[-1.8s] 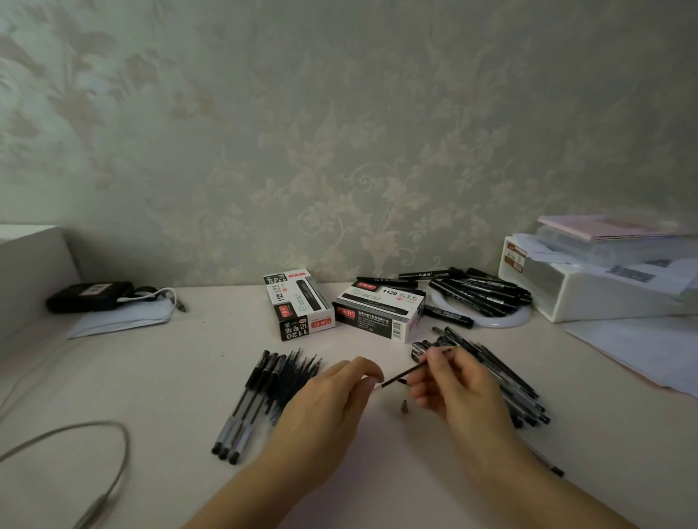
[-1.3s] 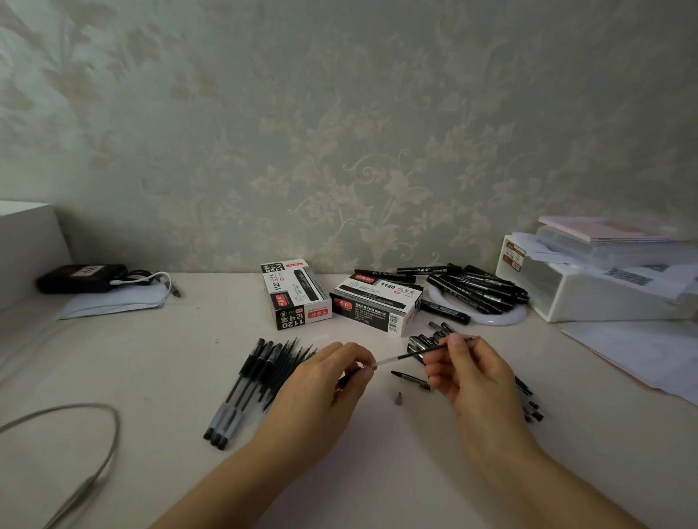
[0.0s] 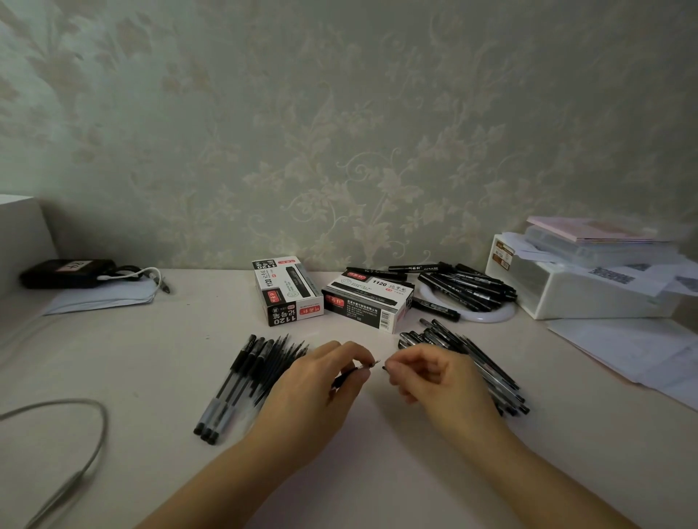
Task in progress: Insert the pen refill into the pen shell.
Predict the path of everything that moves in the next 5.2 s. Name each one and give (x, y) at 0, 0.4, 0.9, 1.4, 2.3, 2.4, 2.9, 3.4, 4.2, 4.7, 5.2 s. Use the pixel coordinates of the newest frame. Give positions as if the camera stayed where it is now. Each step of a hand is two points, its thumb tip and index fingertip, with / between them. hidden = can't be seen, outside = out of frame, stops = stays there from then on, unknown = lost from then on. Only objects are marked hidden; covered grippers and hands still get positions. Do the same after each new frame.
small metal pen tip cone: (385, 369) (379, 370) (375, 372) (375, 374) (376, 373) (379, 375) (378, 374) (364, 357) (371, 366) hidden hidden
clear pen cap with black clip: (402, 374) (402, 374) (402, 374) (402, 374) (402, 374) (402, 374) (402, 374) (402, 374) (391, 352) (377, 373) (374, 372)
left hand: (369, 368)/(378, 364) (377, 377)/(382, 374) (375, 376)/(373, 372) (376, 374)/(381, 374) (377, 379)/(378, 373) (380, 380)/(381, 374) (378, 380)/(378, 377) (352, 360)/(358, 352) (357, 366)/(365, 359) (366, 374)/(364, 374) (365, 370)/(363, 372)
right hand: (386, 369)/(385, 367) (381, 372)/(376, 366) (380, 374)/(377, 368) (376, 377)/(374, 369) (375, 370)/(379, 388) (379, 363)/(385, 395) (378, 369)/(380, 391) (398, 374)/(400, 357) (405, 350)/(395, 350) (387, 369)/(377, 368) (379, 365)/(372, 365)

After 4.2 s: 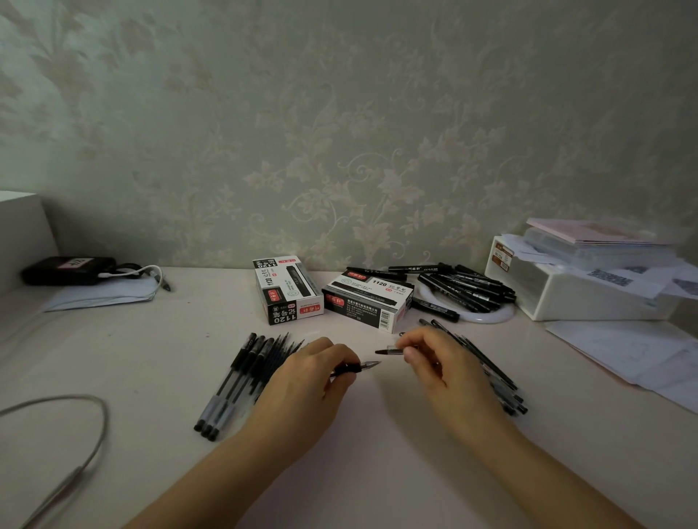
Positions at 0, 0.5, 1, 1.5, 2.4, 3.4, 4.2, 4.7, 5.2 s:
clear pen shell with black grip: (345, 369) (351, 373) (354, 371) (255, 335) (234, 385) stops
clear pen cap with black clip: (390, 351) (376, 372) (374, 370) (265, 326) hidden hidden hidden hidden hidden
clear pen shell with black grip: hidden hidden hidden hidden (423, 356) (354, 380) (343, 361) (359, 373) (370, 372)
clear pen cap with black clip: hidden hidden hidden hidden (408, 345) (375, 369) (388, 366) hidden hidden
small metal pen tip cone: hidden hidden hidden hidden hidden hidden (361, 350) (380, 369) (382, 369)
left hand: (356, 365)/(364, 357) (366, 372)/(364, 372) (364, 368)/(363, 371) (256, 330)/(251, 330) (344, 363)/(347, 366) (377, 374)/(368, 387) (351, 362)/(346, 363) (370, 373)/(369, 365) (368, 363)/(375, 378)
right hand: (405, 349)/(395, 349) (387, 368)/(377, 367) (379, 364)/(372, 364) (394, 354)/(391, 342) (411, 368)/(425, 373) (375, 362)/(373, 371) (389, 374)/(393, 371) (380, 357)/(377, 369) (380, 365)/(378, 362)

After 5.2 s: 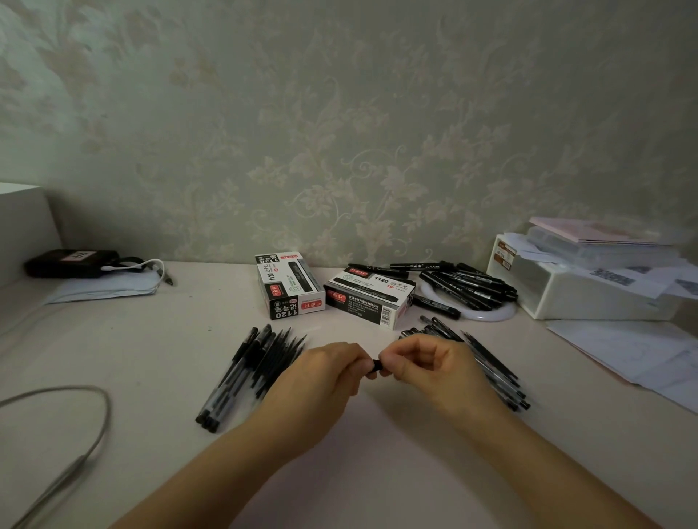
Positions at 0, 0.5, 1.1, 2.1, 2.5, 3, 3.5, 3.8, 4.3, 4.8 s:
clear pen shell with black grip: (371, 366) (363, 368) (365, 365) (354, 352) (357, 353) (368, 356) (360, 354) (314, 339) (336, 372) (345, 341)
small metal pen tip cone: (383, 364) (383, 366) (382, 364) hidden hidden (393, 387) stops
thin black pen refill: hidden hidden hidden (384, 338) (387, 339) (438, 325) (474, 341) (470, 339) (490, 356) (490, 356)
thin black pen refill: hidden hidden hidden (352, 382) (352, 382) (352, 382) (352, 382) (352, 382) (356, 380) (371, 344)
left hand: (369, 358)/(376, 373) (375, 367)/(373, 369) (371, 365)/(372, 368) (351, 349)/(372, 330) (353, 350)/(374, 331) (365, 354)/(383, 334) (356, 350)/(370, 339) (324, 338)/(322, 333) (340, 372)/(330, 376) (359, 353)/(346, 366)
right hand: (381, 360)/(379, 357) (382, 366)/(380, 362) (383, 356)/(381, 355) (399, 359)/(400, 359) (385, 382)/(379, 375) (441, 318)/(430, 325) (481, 340)/(481, 351) (482, 337)/(484, 359) (397, 356)/(396, 362) (377, 351)/(370, 350)

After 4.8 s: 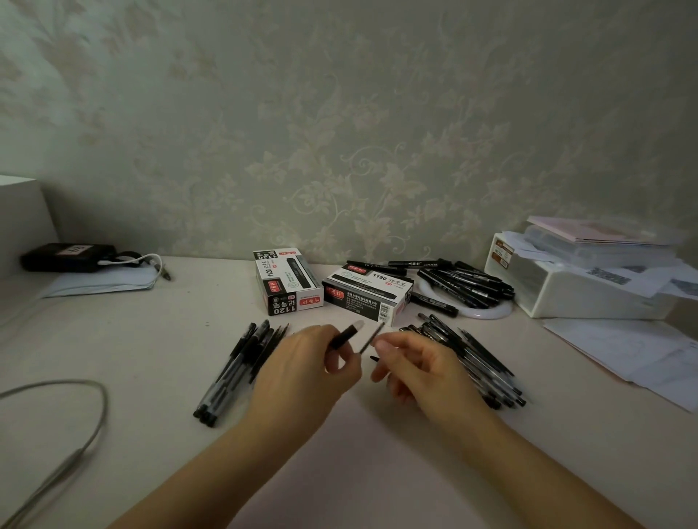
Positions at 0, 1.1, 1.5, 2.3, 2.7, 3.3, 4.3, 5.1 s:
clear pen shell with black grip: (344, 337) (363, 356) (359, 352) (368, 362) (361, 364) (361, 367) (360, 360) (343, 358)
clear pen cap with black clip: (375, 359) (375, 359) (375, 359) hidden hidden hidden hidden (388, 351)
small metal pen tip cone: (390, 383) (390, 383) (388, 373) (384, 354) (382, 362) (379, 363) (380, 360) (367, 353)
thin black pen refill: (370, 339) (418, 333) (385, 337) hidden hidden hidden hidden hidden
left hand: (357, 349)/(344, 362) (373, 355)/(387, 348) (368, 352)/(376, 332) (375, 361)/(388, 351) (375, 365)/(379, 359) (376, 366)/(380, 359) (374, 361)/(378, 355) (354, 354)/(360, 349)
right hand: (375, 347)/(368, 347) (429, 316)/(413, 329) (373, 372)/(380, 355) (386, 352)/(382, 346) (382, 353)/(381, 368) (380, 353)/(378, 363) (381, 352)/(383, 378) (386, 355)/(384, 350)

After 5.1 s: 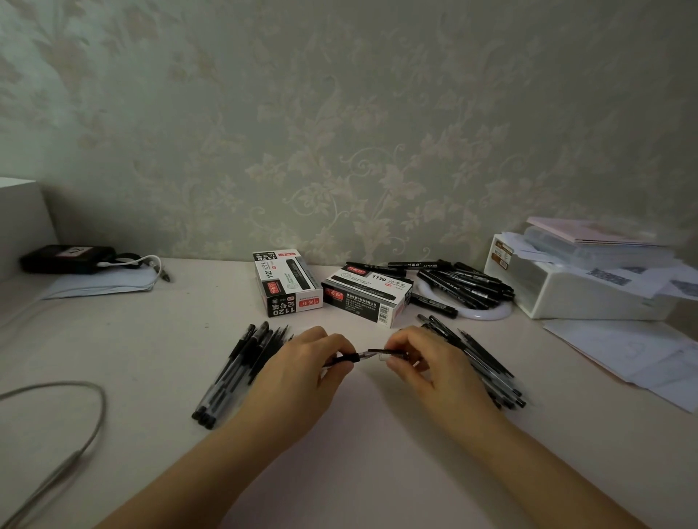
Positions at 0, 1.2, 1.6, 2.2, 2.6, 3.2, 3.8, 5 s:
clear pen shell with black grip: (342, 359) (355, 368) (320, 329) (238, 344) (233, 355) (226, 373) (226, 373) hidden
clear pen cap with black clip: (387, 352) (384, 365) (334, 323) hidden hidden hidden hidden hidden
thin black pen refill: hidden hidden (319, 368) (319, 368) (319, 368) hidden hidden (349, 395)
clear pen shell with black grip: hidden hidden hidden hidden (421, 353) (414, 371) (369, 360) (343, 359)
clear pen cap with black clip: hidden hidden hidden hidden (407, 342) (391, 363) (390, 336) (375, 348)
left hand: (353, 355)/(360, 350) (366, 367)/(354, 369) (328, 326)/(319, 330) (234, 326)/(222, 338) (312, 328)/(306, 323) (362, 373)/(363, 379) (383, 366)/(383, 359) (380, 353)/(329, 376)
right hand: (385, 357)/(383, 352) (381, 374)/(375, 361) (382, 353)/(380, 332) (393, 359)/(386, 351) (414, 352)/(418, 344) (395, 357)/(413, 350) (374, 351)/(364, 367) (379, 342)/(375, 354)

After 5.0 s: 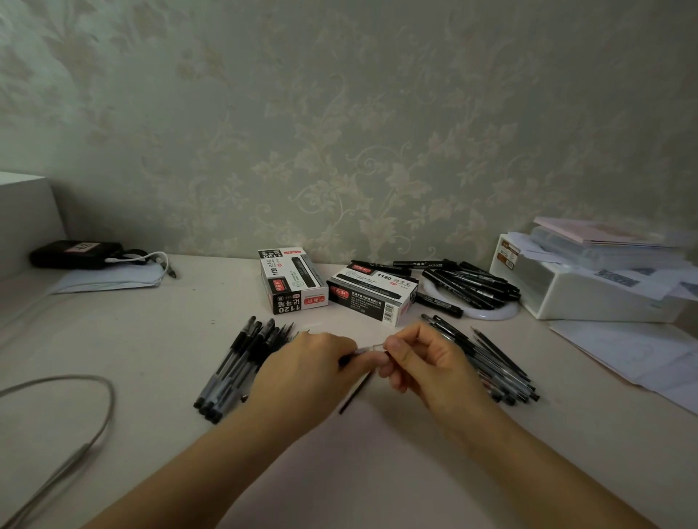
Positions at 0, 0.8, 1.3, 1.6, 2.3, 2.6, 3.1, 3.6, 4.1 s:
clear pen shell with black grip: (349, 357) (335, 358) (355, 356) (366, 366) (366, 364) (366, 362) (364, 361) stops
clear pen cap with black clip: (381, 346) (403, 367) hidden hidden hidden hidden hidden hidden (399, 362)
small metal pen tip cone: (363, 350) (346, 351) (369, 349) (378, 366) (379, 365) (379, 363) (377, 362) (392, 348) hidden
left hand: (387, 351)/(334, 374) (332, 358)/(331, 356) (369, 363)/(356, 356) (377, 366)/(367, 367) (377, 364)/(374, 366) (377, 359)/(372, 365) (375, 357)/(372, 363) (373, 350)/(374, 348) (365, 352)/(381, 341)
right hand: (385, 340)/(381, 352) (399, 369)/(403, 368) (385, 345)/(387, 349) (374, 360)/(373, 371) (377, 360)/(376, 366) (378, 358)/(374, 364) (377, 362)/(376, 362) (387, 355)/(385, 345) (387, 380)/(375, 378)

